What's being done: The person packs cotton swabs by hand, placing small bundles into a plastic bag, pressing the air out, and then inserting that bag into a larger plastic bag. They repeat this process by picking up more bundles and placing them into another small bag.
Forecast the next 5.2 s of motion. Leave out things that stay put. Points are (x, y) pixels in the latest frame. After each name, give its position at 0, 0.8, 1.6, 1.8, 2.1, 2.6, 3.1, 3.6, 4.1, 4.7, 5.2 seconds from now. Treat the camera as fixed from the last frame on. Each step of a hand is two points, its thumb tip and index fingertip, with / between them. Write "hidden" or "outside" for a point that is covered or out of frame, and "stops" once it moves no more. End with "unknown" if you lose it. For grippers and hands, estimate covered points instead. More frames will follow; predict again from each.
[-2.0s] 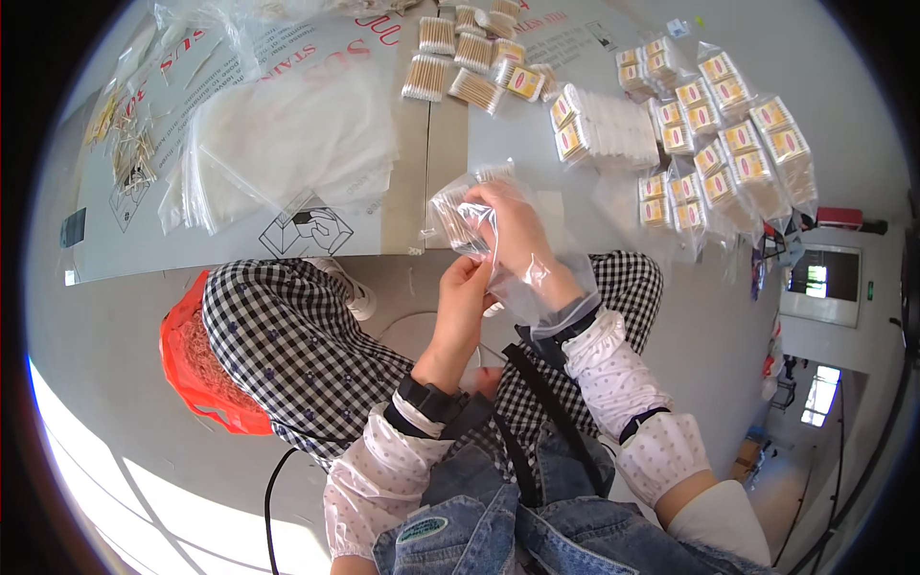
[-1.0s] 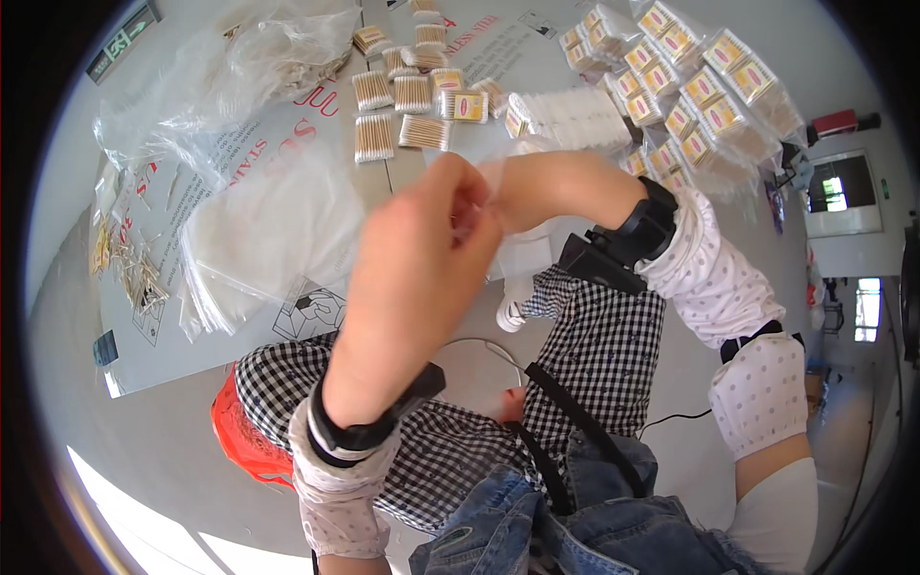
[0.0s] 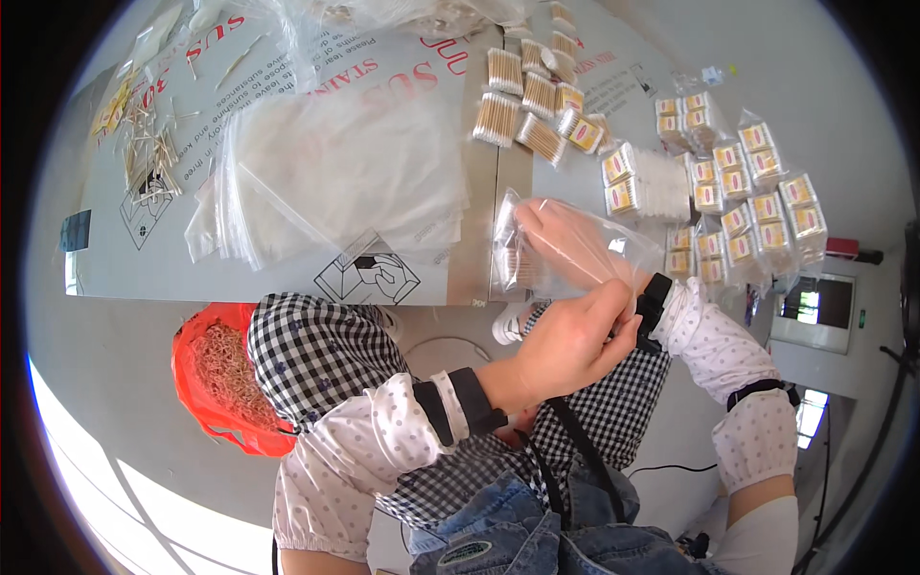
clear plastic zip bag: (572, 252) (560, 242) (550, 256) (537, 250) (542, 250) (551, 250) (551, 259) (545, 256) (517, 266) (541, 265) (531, 265)
cotton swab bundle: (512, 264) (505, 265) (499, 275) (484, 267) (487, 269) (476, 275) (469, 278) (471, 275) (463, 281) stops
cotton swab bundle: (540, 138) (542, 137) (546, 237) (540, 220) (540, 235) (512, 246) (496, 247) (492, 239) (480, 247) (471, 250) (453, 244)
cotton swab bundle: (496, 118) (496, 118) (496, 118) (496, 118) (496, 118) (496, 118) (496, 118) (496, 118) (596, 119) (516, 250) (484, 249)
left hand: (635, 324)/(618, 319) (614, 284)/(589, 290) (629, 300)/(617, 294) (629, 294)/(613, 290) (631, 299)/(619, 285) (636, 320)/(631, 301) (632, 315)/(625, 297) (617, 311)/(604, 294) (612, 309)/(596, 295) (630, 333)/(615, 319) (629, 331)/(615, 314)
right hand: (539, 240)/(534, 220) (543, 155)/(548, 132) (556, 239)/(557, 223) (545, 216)/(547, 199) (548, 236)/(535, 216) (522, 259)/(531, 230) (496, 301)/(493, 271) (574, 107)/(560, 105) (597, 138)/(596, 95) (526, 255)/(509, 222) (502, 258)/(485, 228)

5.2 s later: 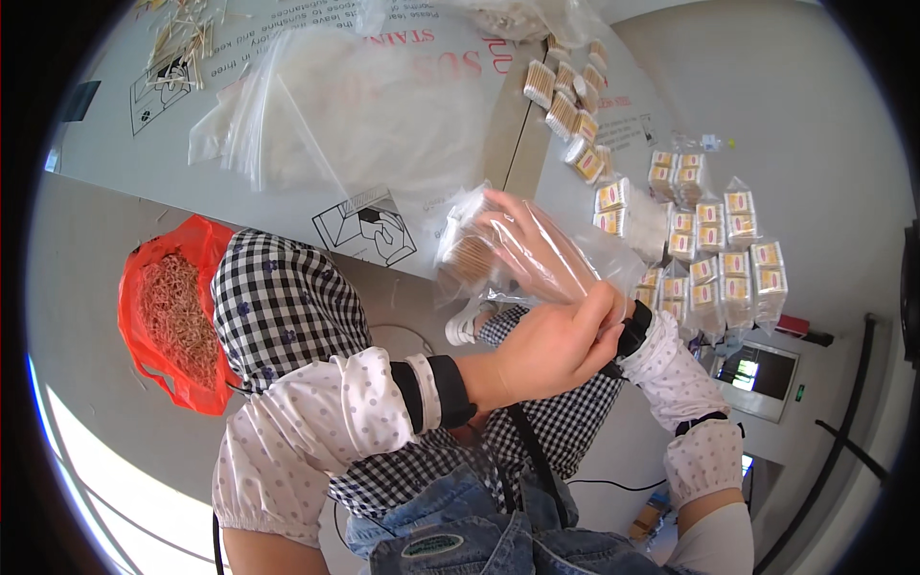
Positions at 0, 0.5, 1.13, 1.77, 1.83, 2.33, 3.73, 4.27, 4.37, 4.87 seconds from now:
clear plastic zip bag: (532, 256) (523, 261) (563, 240) (551, 238) (552, 238) (558, 234) (515, 320) (531, 298) (552, 279) (550, 250)
cotton swab bundle: (464, 256) (466, 264) (516, 236) (504, 230) (502, 227) (508, 222) (461, 298) (481, 275) (508, 251) (502, 222)
cotton swab bundle: (469, 216) (483, 225) (534, 201) (518, 190) (517, 188) (528, 185) (507, 267) (516, 230) (539, 212) (537, 194)
cotton swab bundle: (486, 233) (481, 236) (525, 216) (512, 219) (510, 218) (517, 215) (495, 301) (504, 281) (511, 261) (494, 229)
left hand: (615, 332)/(606, 313) (571, 338)/(556, 330) (616, 296)/(601, 297) (610, 301)/(596, 301) (607, 302)/(594, 301) (609, 299)/(595, 300) (515, 439)/(510, 434) (568, 422)/(567, 414) (599, 391)/(594, 381) (620, 344)/(607, 343)
right hand: (500, 246)/(491, 214) (490, 252)/(469, 218) (537, 221)/(521, 191) (526, 227)/(519, 201) (524, 223)/(520, 198) (534, 208)/(545, 178) (476, 323)/(519, 304) (497, 287)/(535, 270) (512, 263)/(541, 245) (520, 261)/(512, 227)

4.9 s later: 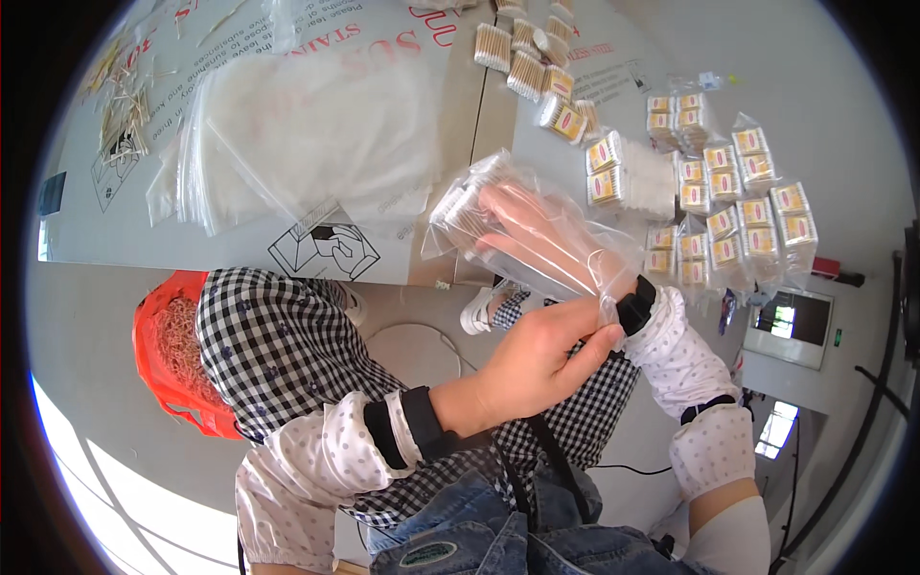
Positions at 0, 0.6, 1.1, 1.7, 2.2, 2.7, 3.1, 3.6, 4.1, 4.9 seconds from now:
clear plastic zip bag: (529, 233) (551, 222) (528, 227) (516, 219) (514, 214) (519, 213) (518, 213) (487, 223) (501, 209) (486, 202)
cotton swab bundle: (457, 216) (475, 210) (466, 219) (439, 222) (437, 211) (440, 217) (442, 216) (431, 231) (424, 219) (413, 202)
cotton swab bundle: (492, 175) (511, 175) (503, 182) (460, 171) (456, 163) (465, 168) (463, 169) (451, 183) (430, 170) (438, 155)
cotton swab bundle: (471, 218) (493, 211) (481, 221) (454, 226) (451, 215) (455, 222) (457, 220) (443, 235) (434, 222) (425, 208)
cotton swab bundle with yellow label: (563, 119) (555, 117) (656, 225) (495, 195) (475, 194) (475, 193) (479, 190) (468, 201) (447, 186) (453, 167)
cotton swab bundle: (526, 76) (526, 76) (526, 76) (526, 76) (526, 76) (526, 76) (517, 116) (593, 231) (472, 215) (453, 214)
left hand: (615, 336)/(601, 336) (556, 290)/(553, 315) (566, 297)/(557, 309) (602, 301)/(591, 308) (598, 301)/(587, 305) (569, 290)/(566, 299) (574, 295)/(563, 301) (574, 280)/(564, 284) (590, 287)/(575, 291) (579, 270)/(568, 280)
right hand: (509, 247)/(492, 212) (570, 126)/(569, 98) (663, 234)/(665, 197) (493, 205)/(502, 184) (486, 251)/(472, 214) (568, 62)/(556, 60) (521, 128)/(525, 112) (616, 243)/(597, 205) (495, 206)/(473, 176) (492, 208)/(479, 185)

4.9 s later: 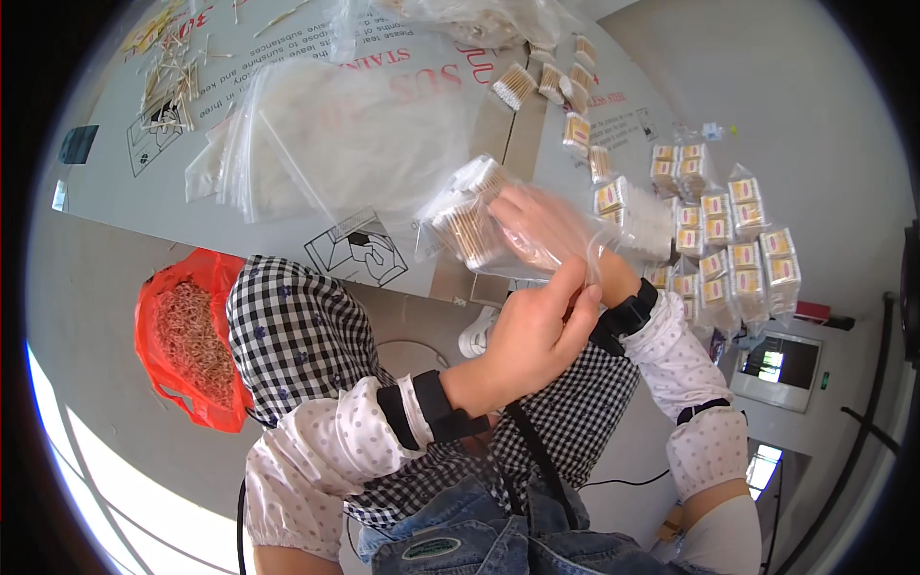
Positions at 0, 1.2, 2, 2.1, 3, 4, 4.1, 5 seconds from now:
clear plastic zip bag: (510, 227) (528, 211) (502, 223) (493, 220) (490, 218) (534, 216) (534, 211) (504, 219)
cotton swab bundle: (450, 218) (451, 200) (440, 209) (431, 215) (410, 216) (450, 205) (452, 201) (423, 220)
cotton swab bundle: (477, 180) (477, 163) (465, 174) (462, 179) (434, 173) (477, 165) (478, 163) (446, 176)
cotton swab bundle: (460, 226) (465, 207) (452, 216) (443, 223) (423, 223) (464, 212) (465, 209) (438, 228)
cotton swab bundle with yellow label: (489, 193) (498, 178) (482, 189) (473, 193) (449, 184) (493, 181) (494, 179) (465, 193)
cotton swab bundle: (474, 236) (478, 218) (469, 227) (456, 234) (437, 232) (475, 223) (475, 220) (453, 239)
cotton swab bundle: (513, 86) (513, 86) (537, 221) (519, 228) (469, 203) (506, 192) (507, 190) (479, 206)
cotton swab bundle with yellow label: (576, 131) (576, 131) (576, 131) (576, 131) (576, 131) (576, 131) (581, 139) (630, 260)
left hand: (590, 292)/(579, 301) (570, 296)/(561, 302) (587, 288)/(578, 292) (586, 282)/(576, 284) (592, 288)/(578, 282) (563, 289)/(561, 303) (566, 291)/(565, 300) (567, 289)/(557, 292)
right hand: (511, 235)/(502, 212) (555, 100)/(534, 73) (560, 238)/(534, 214) (525, 232)/(500, 210) (465, 216)/(483, 202) (606, 139)/(609, 133) (589, 136)/(607, 131) (639, 231)/(613, 181)

